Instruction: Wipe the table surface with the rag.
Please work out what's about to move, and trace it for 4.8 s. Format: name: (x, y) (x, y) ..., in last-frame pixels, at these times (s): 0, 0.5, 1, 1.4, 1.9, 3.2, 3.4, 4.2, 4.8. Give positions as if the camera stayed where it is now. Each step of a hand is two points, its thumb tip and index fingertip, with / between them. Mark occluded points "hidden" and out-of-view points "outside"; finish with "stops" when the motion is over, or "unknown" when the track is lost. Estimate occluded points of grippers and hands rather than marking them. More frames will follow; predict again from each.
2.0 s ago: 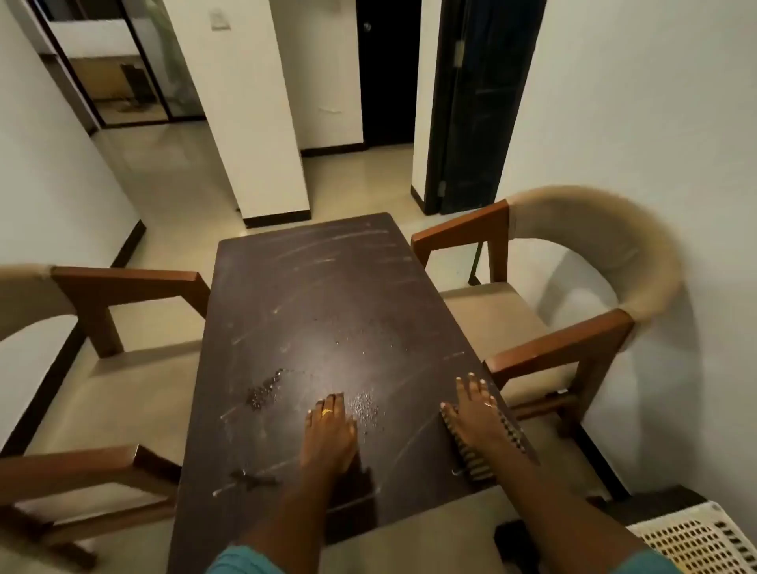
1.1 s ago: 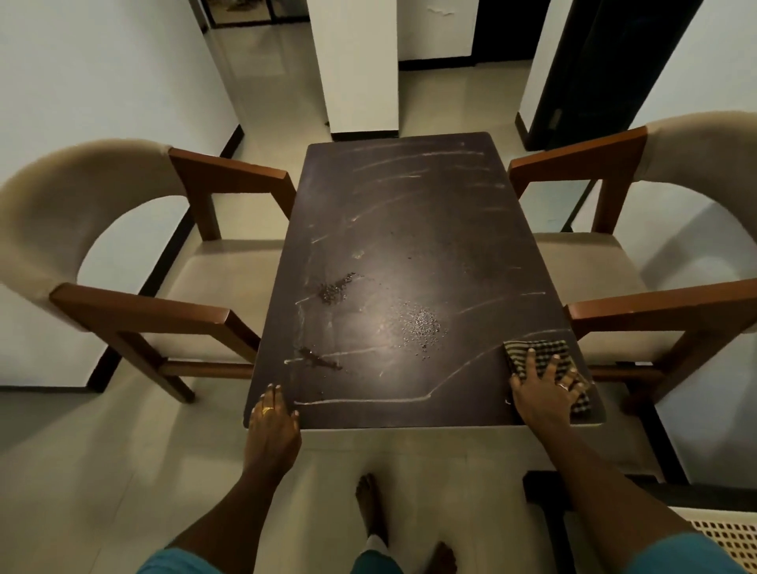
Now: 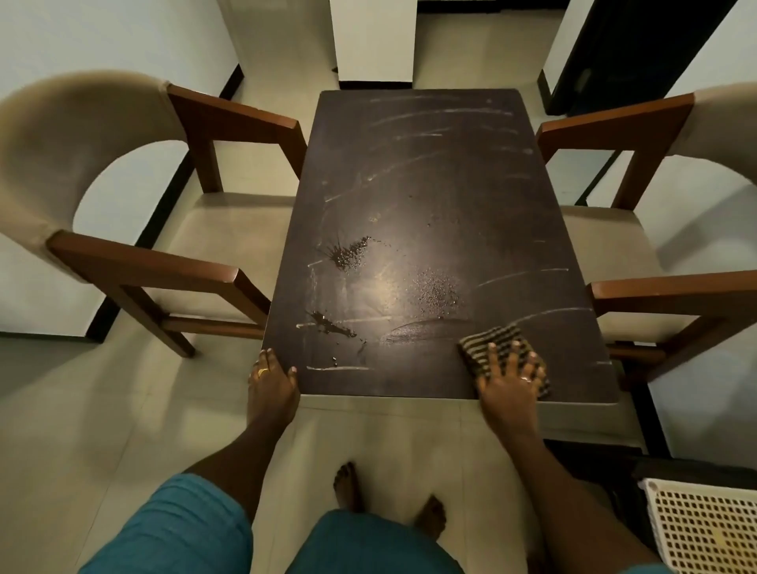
checkered rag: (504, 361) (494, 371) (547, 356) (602, 376) (512, 365) (278, 363) (280, 358) (287, 340) (392, 296)
left hand: (292, 369)/(268, 351) (327, 372)/(304, 347) (388, 375)/(371, 344) (371, 385)/(350, 355) (357, 383)/(333, 356) (235, 398)/(223, 371) (242, 392)/(229, 369) (246, 383)/(250, 369) (263, 337)/(266, 326)
right hand: (480, 379)/(493, 361) (464, 393)/(477, 384) (526, 367)/(538, 344) (569, 375)/(599, 358) (487, 396)/(505, 368) (261, 413)/(268, 389) (267, 395)/(270, 380) (274, 376)/(278, 359) (373, 308)/(383, 282)

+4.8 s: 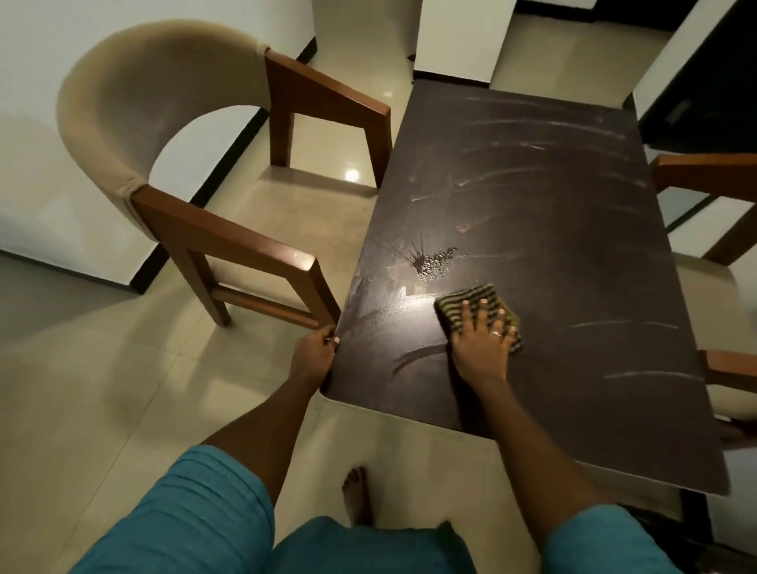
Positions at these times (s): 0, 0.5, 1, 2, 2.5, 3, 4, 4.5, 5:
checkered rag: (478, 320) (520, 354) (417, 342) (370, 287) (449, 214) (375, 240) (432, 217) (424, 260) (563, 292)
left hand: (334, 338)/(336, 325) (337, 325)/(338, 311) (330, 323)/(337, 317) (334, 324)/(336, 325) (347, 282)/(346, 277) (347, 281)/(348, 279) stops
right hand: (456, 330)/(468, 303) (483, 349)/(506, 336) (397, 377)/(406, 366) (351, 307)/(351, 285) (434, 224)/(438, 203) (358, 260)/(354, 237) (414, 225)/(417, 204) (404, 276)/(412, 250) (532, 293)/(557, 283)

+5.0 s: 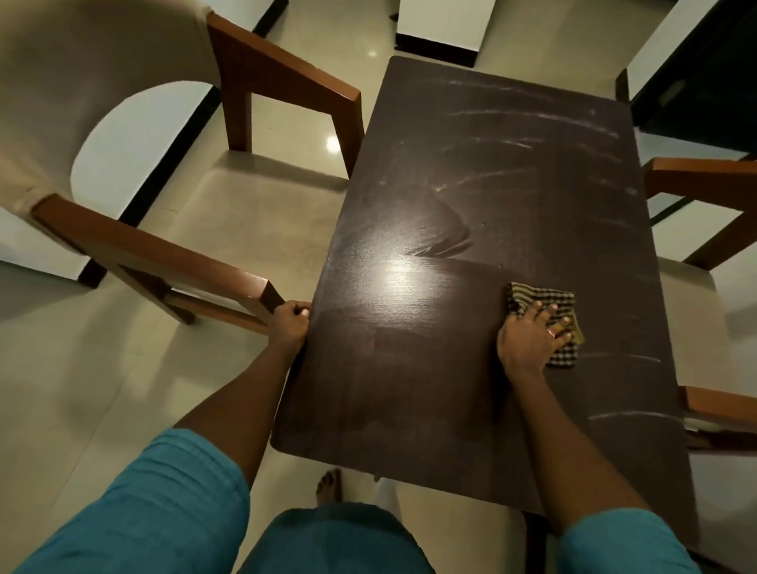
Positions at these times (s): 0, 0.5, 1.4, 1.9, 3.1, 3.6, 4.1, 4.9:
checkered rag: (544, 323) (353, 347) (450, 405) (495, 458) (599, 497) (680, 455) (655, 380) (660, 365)
left hand: (302, 313)/(309, 308) (288, 330)/(299, 319) (307, 378)/(308, 355) (350, 370)/(347, 348) (469, 380)/(462, 356) (514, 392)/(507, 370) (511, 376)/(501, 354) (489, 371)/(481, 345)
right hand: (512, 323)/(539, 310) (322, 373)/(330, 334) (410, 423)/(428, 412) (468, 506)/(480, 478) (571, 549)/(577, 515) (647, 463)/(663, 432) (624, 369)/(648, 355) (635, 378)/(646, 352)

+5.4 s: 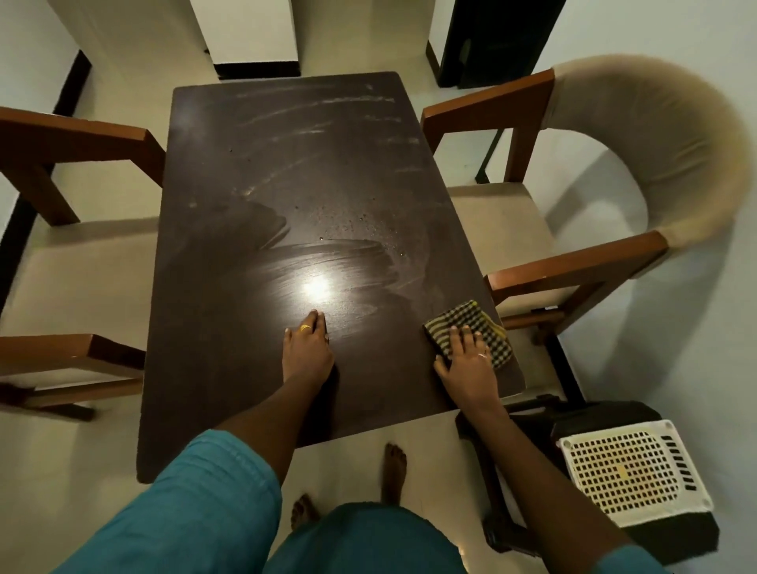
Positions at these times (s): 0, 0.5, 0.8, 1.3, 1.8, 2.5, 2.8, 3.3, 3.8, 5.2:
checkered rag: (468, 336) (403, 320) (398, 317) (430, 271) (364, 281) (442, 228) (342, 259) (411, 228) (413, 204) (173, 228)
left hand: (323, 336)/(318, 310) (327, 333)/(319, 310) (331, 329)/(317, 311) (334, 329)/(318, 313) (297, 312)/(288, 301) (289, 320)/(268, 303) (276, 329)/(256, 312) (226, 305)/(206, 290) (177, 286)/(162, 276) (104, 254)/(103, 258)
right hand: (437, 353)/(455, 323) (366, 326)/(381, 295) (374, 333)/(374, 300) (399, 273)/(411, 245) (343, 300)/(335, 272) (410, 224)/(423, 206) (309, 279)/(313, 246) (390, 237)/(392, 212) (386, 200)/(399, 185) (157, 248)/(156, 233)

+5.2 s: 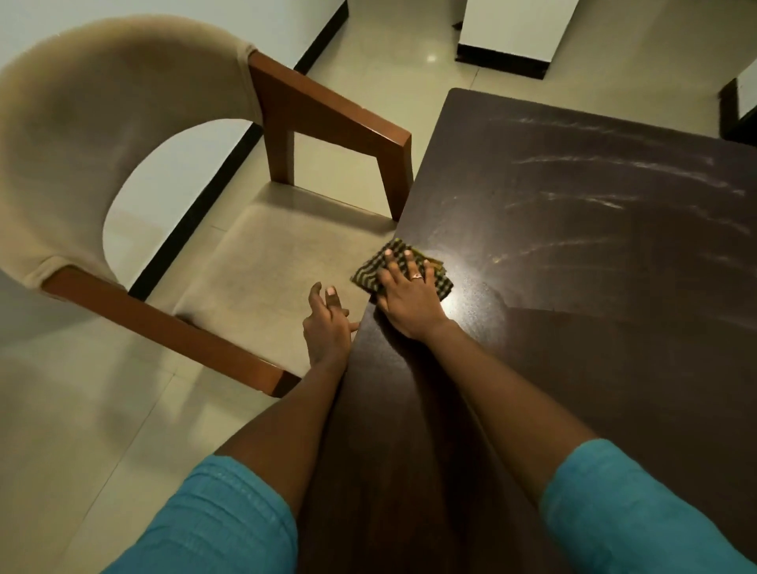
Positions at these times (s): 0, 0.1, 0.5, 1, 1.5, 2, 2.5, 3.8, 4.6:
checkered rag: (401, 273) (389, 290) (392, 288) (432, 197) (433, 250) (450, 166) (453, 168) (516, 107) (506, 118)
left hand: (330, 288)/(323, 281) (318, 287)/(319, 286) (324, 282)/(345, 299) (377, 272)/(379, 267) (381, 262)/(383, 255) (401, 209)/(402, 200) (413, 176)/(411, 182) (422, 180)/(420, 165) (424, 179)/(422, 167)
right hand: (377, 293)/(379, 268) (365, 314)/(365, 288) (373, 320)/(371, 299) (412, 209)/(413, 194) (418, 274)/(409, 251) (437, 176)/(432, 161) (437, 187)/(433, 165) (492, 110)/(505, 95) (484, 124)/(492, 110)

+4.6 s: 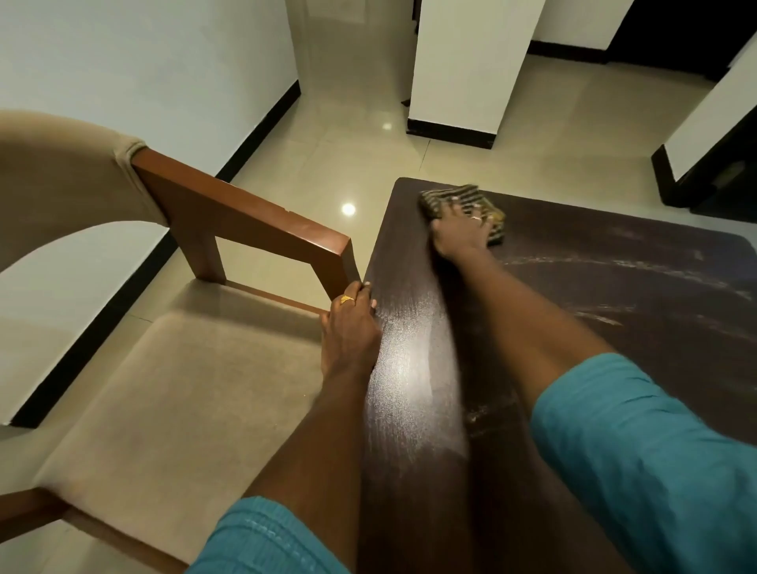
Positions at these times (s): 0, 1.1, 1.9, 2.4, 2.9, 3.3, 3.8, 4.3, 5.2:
checkered rag: (462, 214) (477, 260) (607, 342) (394, 352) (600, 414) (449, 375) (479, 430) (552, 489) outside
left hand: (368, 301)/(366, 282) (368, 296)/(345, 275) (344, 350)/(341, 336) (327, 414)/(330, 395) (309, 443)/(319, 427) (294, 455)/(311, 467) (321, 476)/(320, 451) (333, 512)/(325, 477) (565, 515)/(546, 478)
right hand: (437, 223)/(445, 204) (446, 268)/(457, 242) (564, 341)/(583, 317) (361, 384)/(367, 340) (556, 420)/(579, 385) (405, 384)/(428, 346) (448, 468)/(454, 412) (494, 493)/(527, 449) outside

